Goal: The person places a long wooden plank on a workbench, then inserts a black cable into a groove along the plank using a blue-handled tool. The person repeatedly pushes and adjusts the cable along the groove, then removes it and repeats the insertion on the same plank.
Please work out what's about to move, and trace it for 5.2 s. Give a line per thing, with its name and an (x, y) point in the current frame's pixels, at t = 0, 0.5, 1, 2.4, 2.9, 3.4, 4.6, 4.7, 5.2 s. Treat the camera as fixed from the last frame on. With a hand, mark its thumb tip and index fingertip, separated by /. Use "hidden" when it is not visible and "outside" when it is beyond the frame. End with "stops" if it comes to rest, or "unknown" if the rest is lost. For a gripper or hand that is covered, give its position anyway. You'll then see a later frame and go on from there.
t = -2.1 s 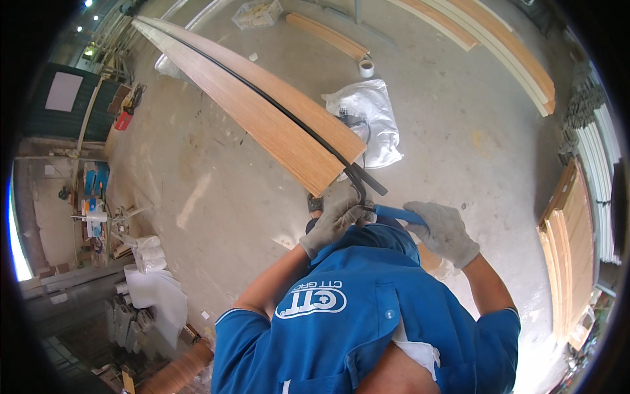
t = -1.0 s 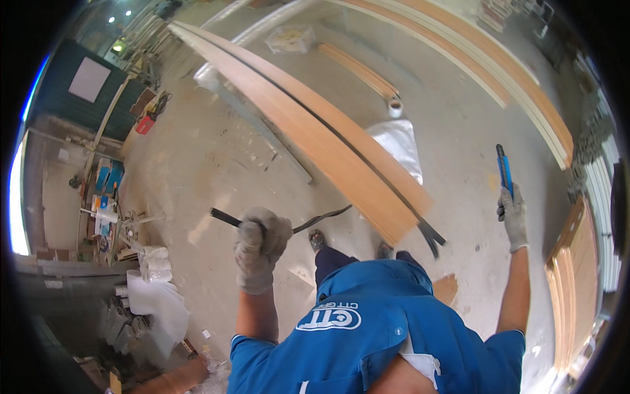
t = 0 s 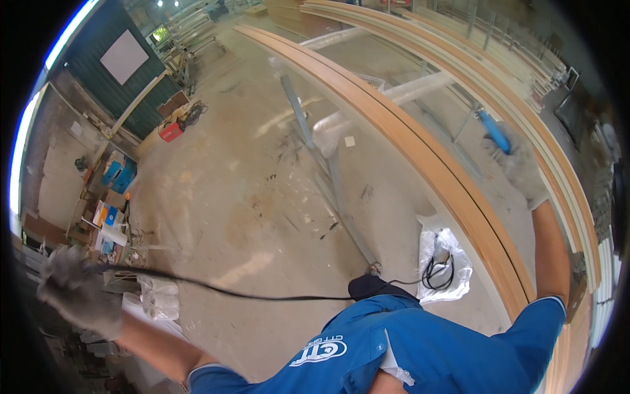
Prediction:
blue utility knife: (494, 131) (390, 142) (423, 109) (379, 84) (357, 65) (377, 65) (400, 79) stops
long black rubber cable: (226, 292) (306, 147) (312, 122) (307, 99) (310, 93) (311, 94) (333, 88) (334, 112) (331, 108)
long grooved wood-grain plank with white underside: (428, 138) (428, 138) (428, 138) (369, 126) (365, 116) (378, 114) (390, 116) (389, 110) (379, 104)
left hand: (54, 285)/(54, 269) (260, 96)/(276, 94) (295, 77)/(307, 84) (304, 63)/(310, 72) (317, 56)/(317, 64) (316, 53)/(326, 61) (315, 41)/(326, 46) (325, 49)/(333, 56) (338, 50)/(348, 60)
right hand: (485, 143)/(492, 131) (396, 162)/(401, 123) (410, 112)/(419, 118) (371, 86)/(376, 93) (345, 75)/(357, 66) (374, 72)/(379, 67) (394, 85)/(401, 86) (392, 82)/(398, 81) (392, 79)/(399, 80)

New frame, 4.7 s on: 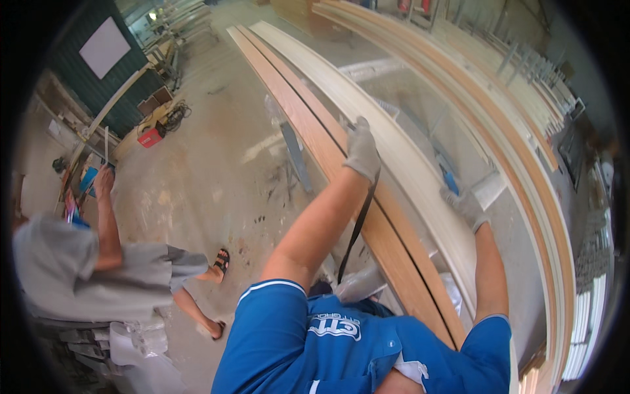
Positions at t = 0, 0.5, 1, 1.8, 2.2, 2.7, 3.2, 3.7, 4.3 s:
blue utility knife: (449, 178) (455, 181) (475, 191) (442, 183) (437, 189) (440, 190) (434, 178) (424, 176) (418, 174)
long black rubber cable: (358, 227) (355, 215) (366, 229) (359, 229) (343, 228) (318, 239) (335, 166) (314, 254) (326, 273)
long grooved wood-grain plank with white underside: (404, 158) (400, 146) (407, 146) (374, 142) (375, 150) (372, 149) (372, 147) (383, 177) (429, 259)
left hand: (361, 115)/(367, 122) (379, 118)/(388, 132) (383, 121)/(399, 138) (341, 119)/(359, 133) (338, 144)/(352, 151) (332, 155)/(322, 147) (343, 162)/(331, 143) (343, 177)/(330, 156) (321, 206)/(323, 181)
right hand: (443, 189)/(447, 180) (446, 190)/(450, 181) (464, 204)/(470, 202) (431, 195)/(437, 195) (424, 201)/(431, 199) (428, 202)/(434, 199) (422, 191)/(430, 184) (409, 189)/(421, 170) (407, 186)/(414, 177)

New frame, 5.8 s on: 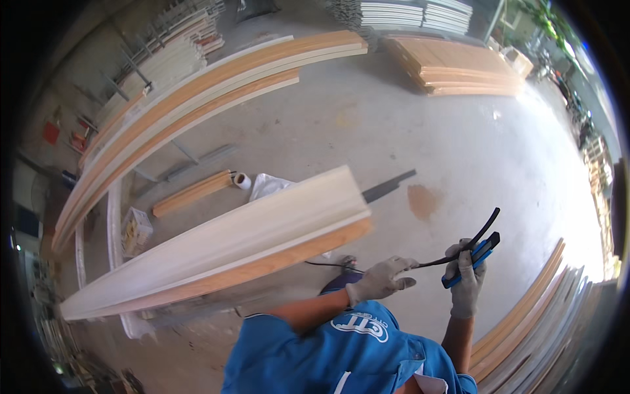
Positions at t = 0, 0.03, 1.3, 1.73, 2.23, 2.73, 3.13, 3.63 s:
blue utility knife: (472, 260) (477, 249) (380, 46) (339, 58) (343, 62) (342, 59) (338, 60) (322, 65)
long black rubber cable: (433, 263) (438, 252) (375, 72) (353, 102) (356, 102) (330, 103) (338, 100) (345, 78)
nested pair of long wood-grain planks: (187, 103) (187, 103) (187, 103) (257, 77) (253, 77) (256, 72) (257, 62) (255, 58)
left hand: (413, 286)/(415, 264) (418, 274)/(419, 253) (368, 75)/(350, 80) (354, 70)/(344, 74) (364, 63)/(349, 76) (342, 68)/(328, 81) (331, 63)/(318, 75) (311, 70)/(300, 83)
right hand: (462, 257)/(459, 248) (469, 241)/(465, 232) (374, 56)/(373, 52) (348, 68)/(334, 61) (353, 72)/(340, 67) (349, 67)/(340, 67) (346, 67)/(336, 66) (332, 69)/(326, 72)

